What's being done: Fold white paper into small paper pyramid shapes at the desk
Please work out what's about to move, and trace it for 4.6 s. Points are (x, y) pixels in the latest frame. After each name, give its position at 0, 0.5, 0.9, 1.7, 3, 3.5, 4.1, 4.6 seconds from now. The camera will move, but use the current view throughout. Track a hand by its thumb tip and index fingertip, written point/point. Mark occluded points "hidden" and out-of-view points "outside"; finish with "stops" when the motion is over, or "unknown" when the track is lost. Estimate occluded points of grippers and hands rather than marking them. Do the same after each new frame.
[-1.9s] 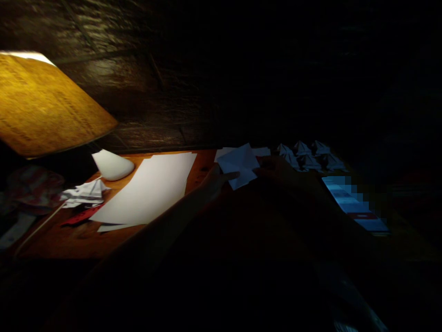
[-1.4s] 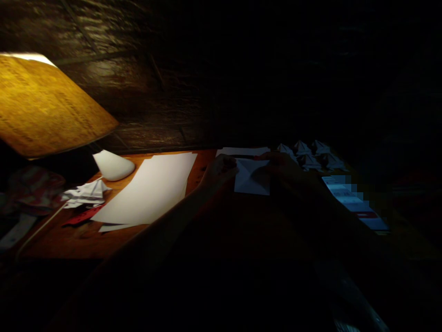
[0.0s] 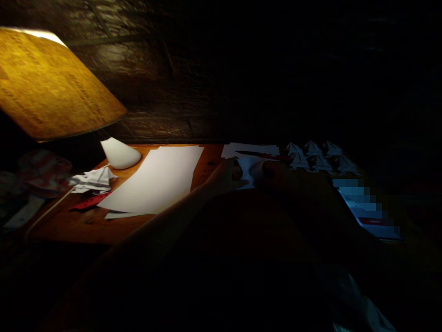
folded white paper: (249, 172) (248, 174) (250, 174) (252, 177) (254, 178) (252, 179) (254, 181) (249, 179)
left hand: (247, 183)/(238, 182) (244, 187)/(236, 184) (244, 189)/(242, 186) (248, 187)/(249, 185) (248, 187)/(253, 172) (250, 188)/(255, 177) (252, 192)/(255, 175) (251, 193)/(249, 183)

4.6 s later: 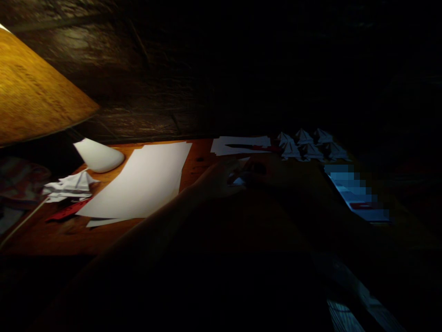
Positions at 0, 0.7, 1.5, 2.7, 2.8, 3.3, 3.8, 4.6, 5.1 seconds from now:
left hand: (243, 188)/(240, 177) (240, 185)/(239, 178) (241, 186)/(241, 177) (236, 183)/(240, 181) (235, 184)/(238, 181) (232, 185)/(236, 184) (229, 186)/(236, 185) (230, 185)/(244, 180) (240, 185)/(244, 182)
right hand: (248, 175)/(244, 171) (243, 178)/(245, 173) (249, 183)/(244, 175) (247, 184)/(243, 175) (246, 185)/(242, 176) (246, 186)/(243, 178) (246, 185)/(243, 180) (254, 179)/(246, 178) (254, 180)/(246, 177)

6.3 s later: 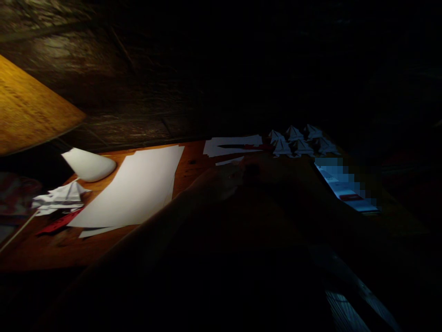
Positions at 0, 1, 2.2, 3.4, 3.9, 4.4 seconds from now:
left hand: (236, 186)/(242, 186) (239, 184)/(244, 178) (230, 185)/(237, 184) stops

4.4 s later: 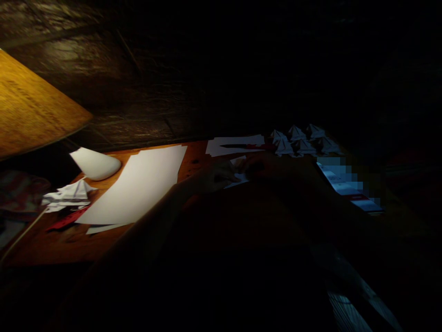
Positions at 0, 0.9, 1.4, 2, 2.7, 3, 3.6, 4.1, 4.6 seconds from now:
left hand: (231, 182)/(239, 183) (231, 184)/(240, 185) (232, 186)/(240, 184) (230, 182)/(237, 179) (220, 178)/(232, 183) (219, 177)/(230, 185) (218, 179)/(229, 186) (216, 181)/(231, 181) (208, 182)/(226, 188)
right hand: (251, 176)/(241, 175) (248, 176)/(241, 177) (247, 178)/(237, 175) (243, 179)/(238, 176) (240, 181)/(241, 178) stops

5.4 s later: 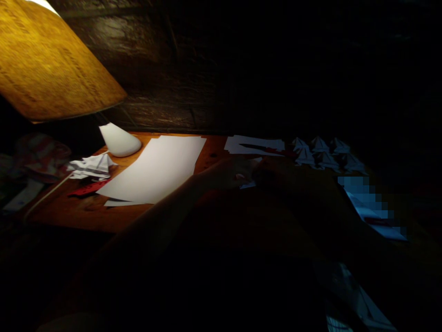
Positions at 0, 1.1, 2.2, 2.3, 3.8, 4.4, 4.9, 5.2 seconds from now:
left hand: (248, 181)/(250, 184) (244, 181)/(253, 187) (248, 182)/(256, 186) (247, 181)/(257, 185) (244, 182)/(245, 182) (242, 174)/(251, 178) (240, 176)/(252, 177) (239, 178)/(252, 175)
right hand: (260, 178)/(252, 177) (265, 175)/(256, 173) (282, 174)/(270, 178) (283, 176)/(272, 179) (259, 188)/(253, 182) (267, 187)/(249, 190) (262, 189)/(246, 184) (266, 190)/(255, 188)

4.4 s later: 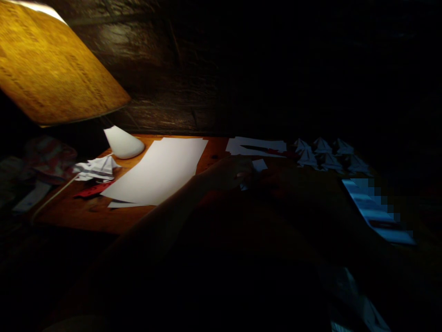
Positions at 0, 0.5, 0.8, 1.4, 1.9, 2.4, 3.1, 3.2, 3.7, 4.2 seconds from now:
left hand: (244, 175)/(252, 179) (241, 178)/(253, 178) (240, 180)/(254, 176) (248, 185)/(251, 179) (244, 187)/(254, 171) (245, 188)/(252, 179) (243, 188)/(243, 188) (242, 189)/(242, 190) (248, 185)/(246, 187) (247, 185)/(255, 176)
right hand: (269, 189)/(250, 192) (263, 191)/(247, 186) (267, 192)/(256, 189) (257, 185)/(250, 183) (256, 186)/(251, 181) (257, 186)/(254, 181) (255, 184)/(250, 179) (254, 185)/(250, 181) (257, 185)/(253, 181) (262, 178)/(256, 173)

